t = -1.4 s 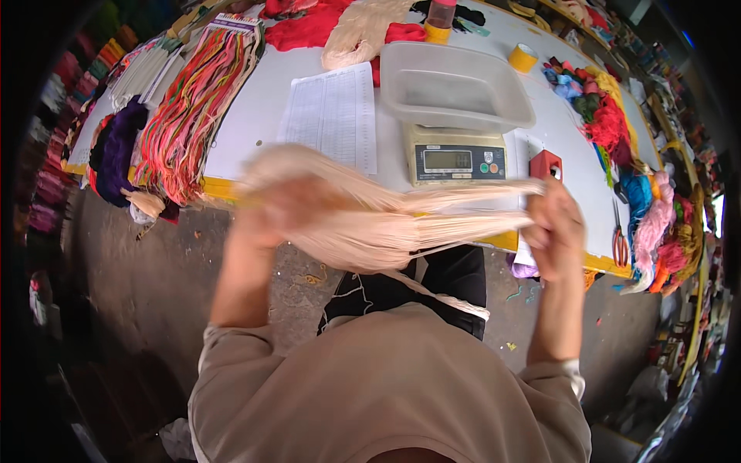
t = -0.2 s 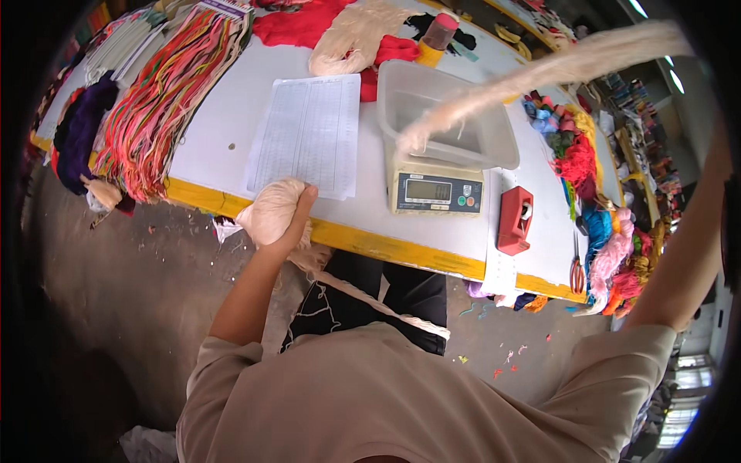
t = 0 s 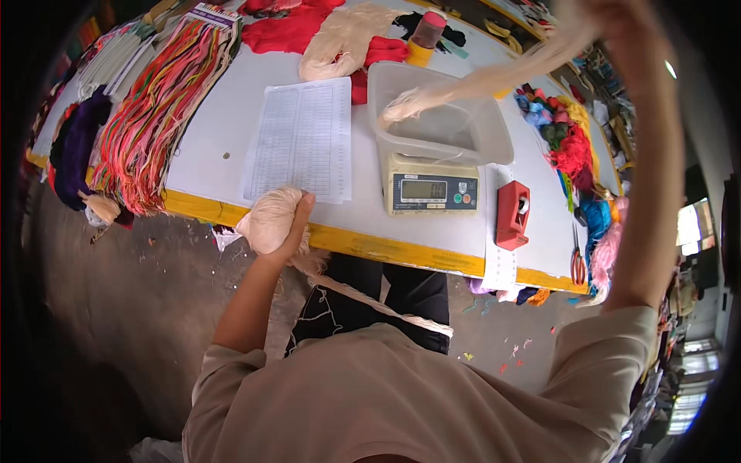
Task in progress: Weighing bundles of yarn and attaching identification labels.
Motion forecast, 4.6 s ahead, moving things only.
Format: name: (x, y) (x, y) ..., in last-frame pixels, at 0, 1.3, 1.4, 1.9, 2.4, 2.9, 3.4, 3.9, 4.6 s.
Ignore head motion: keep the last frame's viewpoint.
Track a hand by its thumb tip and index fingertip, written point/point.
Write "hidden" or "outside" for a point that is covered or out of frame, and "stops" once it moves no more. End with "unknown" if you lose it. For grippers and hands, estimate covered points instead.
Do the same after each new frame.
large cream yarn hank: (272, 218) (317, 238) (337, 238) (372, 245) (379, 246) (340, 258) (393, 271) (394, 270) (377, 271)
small cream yarn bundle: (486, 81) (436, 123) (435, 125) (451, 165) (455, 164) (426, 215) (446, 236) (443, 232) (432, 222)
small white label: hidden hidden hidden hidden hidden hidden hidden (495, 281) (428, 273)
left hand: (307, 197)/(305, 201) (351, 217)/(363, 202) (369, 217)/(386, 202) (416, 229)/(436, 216) (415, 235)/(435, 224) (329, 241)/(356, 176) (433, 287)/(442, 271) (428, 286)/(437, 277) (417, 284)/(435, 239)
right hand: (579, 21)/(557, 7) (461, 189)/(464, 173) (451, 189)/(454, 175) (434, 238)/(426, 222) (438, 242)/(431, 224) (430, 338)/(438, 332) (484, 290)/(493, 281) (493, 288)/(500, 282) (433, 271)/(432, 255)

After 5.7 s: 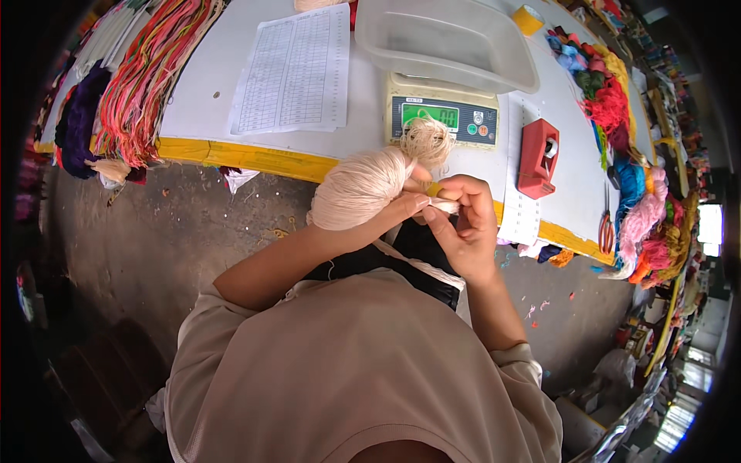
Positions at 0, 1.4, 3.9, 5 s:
large cream yarn hank: (359, 188) (255, 151) (243, 142) (321, 187)
small cream yarn bundle: (426, 148) (382, 249) stops
small cream yarn bundle: hidden hidden outside (451, 49)
left hand: (426, 196)/(427, 196) (251, 140)/(350, 86) (277, 107)/(282, 111) (352, 168)/(384, 148)
right hand: (427, 209)/(444, 185) (335, 163)/(338, 144) unknown

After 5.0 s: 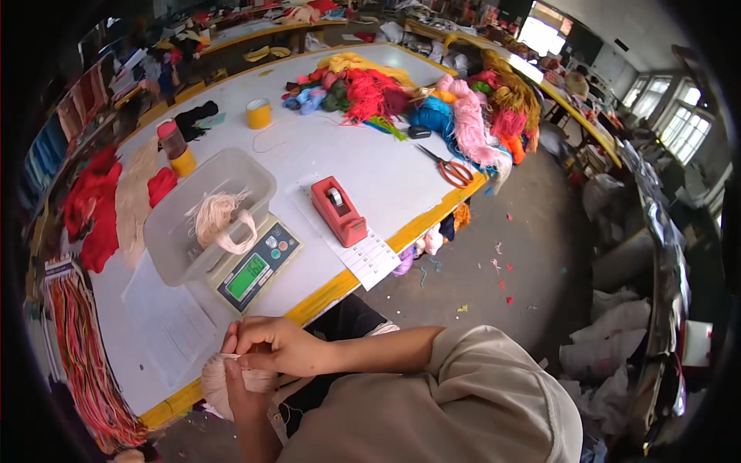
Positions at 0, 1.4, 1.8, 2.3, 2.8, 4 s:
left hand: (230, 359)/(237, 329) (236, 360)/(225, 342) (251, 357)/(249, 342) (243, 352)/(249, 331) (245, 360)/(251, 338) (242, 364)/(236, 340)
right hand: (247, 362)/(243, 355) (250, 360)/(252, 354) (262, 353)/(259, 351) (255, 347)/(257, 353) (257, 358)/(261, 363) (255, 359)/(255, 359)

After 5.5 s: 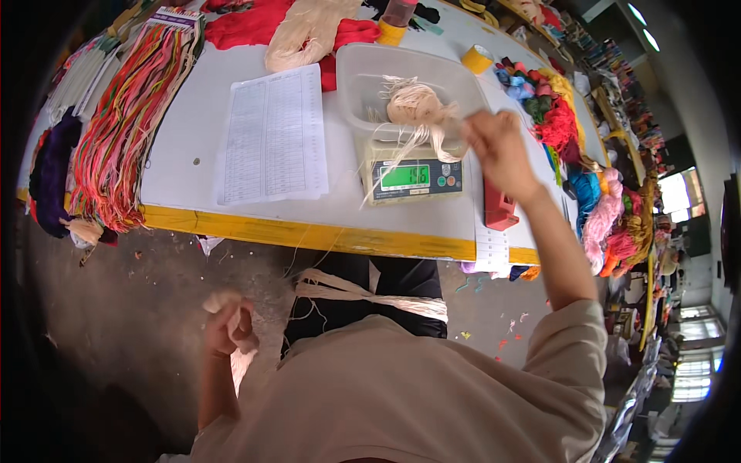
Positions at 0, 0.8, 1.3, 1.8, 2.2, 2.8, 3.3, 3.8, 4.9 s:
large cream yarn hank: (232, 330) (360, 277) (393, 257) (381, 252) (371, 251) (377, 274) (375, 266) (378, 262) (333, 274)
small cream yarn bundle: (417, 108) (405, 160) (414, 166) (414, 161) (415, 160) (410, 156) (415, 163) (413, 168) (422, 163)
small white label: hidden hidden hidden hidden hidden hidden (504, 268) (507, 259) (408, 256)
left hand: (241, 311)/(252, 303) (415, 277)/(425, 249) (434, 246)/(445, 230) (420, 238)/(436, 230) (403, 244)/(415, 232) (414, 285)/(424, 256) (408, 274)/(416, 261) (413, 270)/(416, 252) (379, 264)/(380, 251)
right hand: (471, 130)/(468, 120) (410, 278)/(404, 270) (436, 259)/(429, 251) (441, 249)/(433, 239) (428, 251)/(419, 239) (409, 288)/(417, 285) (497, 271)/(508, 259) (500, 270)/(507, 268) (412, 271)/(418, 249)

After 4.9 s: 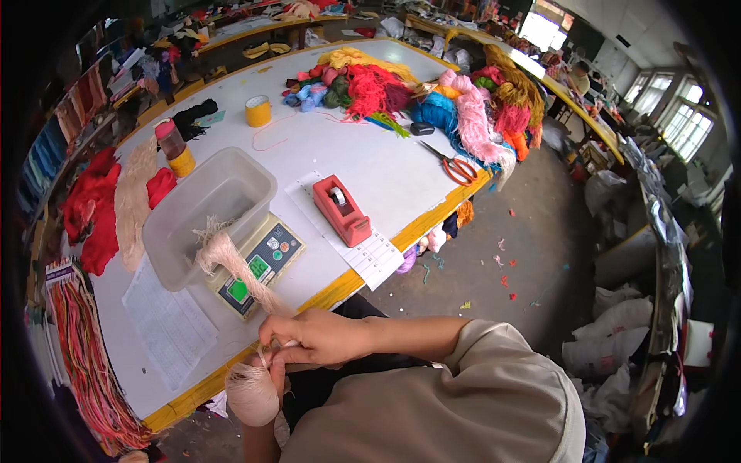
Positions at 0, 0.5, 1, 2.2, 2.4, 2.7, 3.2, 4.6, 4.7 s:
large cream yarn hank: (251, 391) (239, 381) (224, 388) (234, 446) (250, 448) (257, 456) (254, 439) (217, 400) (219, 402)
small cream yarn bundle: (237, 269) (236, 271) (239, 273) hidden hidden hidden (347, 351) stops
small white label: (269, 351) (265, 369) (267, 364) hidden hidden hidden hidden hidden hidden
left hand: (278, 359)/(270, 350) (266, 371)/(280, 388) (253, 370)/(243, 362) (289, 448)/(245, 386) (290, 438)/(259, 396) (300, 442)/(264, 410) (287, 427)/(261, 387) (227, 388)/(215, 356) (229, 389)/(215, 355)
right hand: (283, 357)/(270, 341) (282, 369)/(278, 362) (297, 360)/(286, 348) (270, 420)/(261, 414) (286, 432)/(278, 426) (291, 437)/(290, 431) (291, 407)/(288, 409) (237, 378)/(242, 378) (234, 375)/(238, 375)

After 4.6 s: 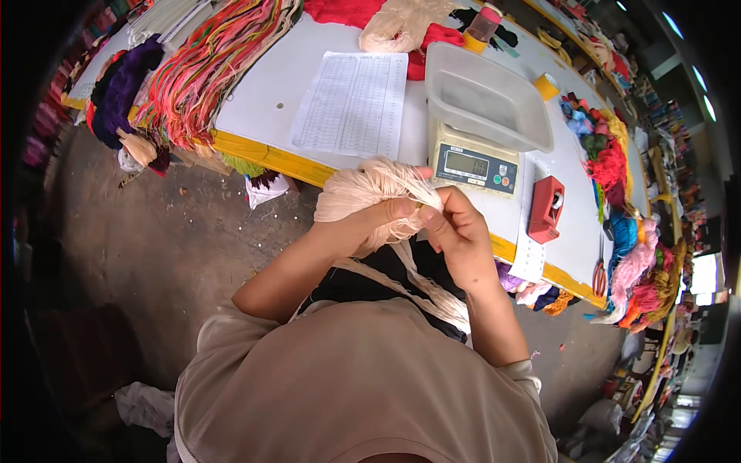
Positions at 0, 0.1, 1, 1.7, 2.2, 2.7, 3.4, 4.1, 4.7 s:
large cream yarn hank: (370, 197) (372, 200) (374, 197) (187, 178) (202, 156) (305, 159) (393, 212) (371, 205) (316, 239)
small cream yarn bundle: hidden hidden hidden (479, 271) (584, 213) (535, 77) (491, 104) stops
left hand: (410, 202)/(417, 173) (413, 205)/(420, 172) (417, 204)/(426, 170) (103, 138)/(107, 127) (270, 111)/(282, 118) (342, 142)/(340, 152) (444, 222)/(458, 197) (416, 204)/(431, 186) (319, 276)/(325, 270)
right hand: (426, 207)/(422, 211) (432, 203)/(426, 206) (440, 196)/(436, 202) (576, 295)/(575, 303) (714, 184)/(706, 179) (624, 37)/(612, 27) (434, 226)/(438, 216) (428, 213)/(427, 211) (498, 176)/(476, 166)

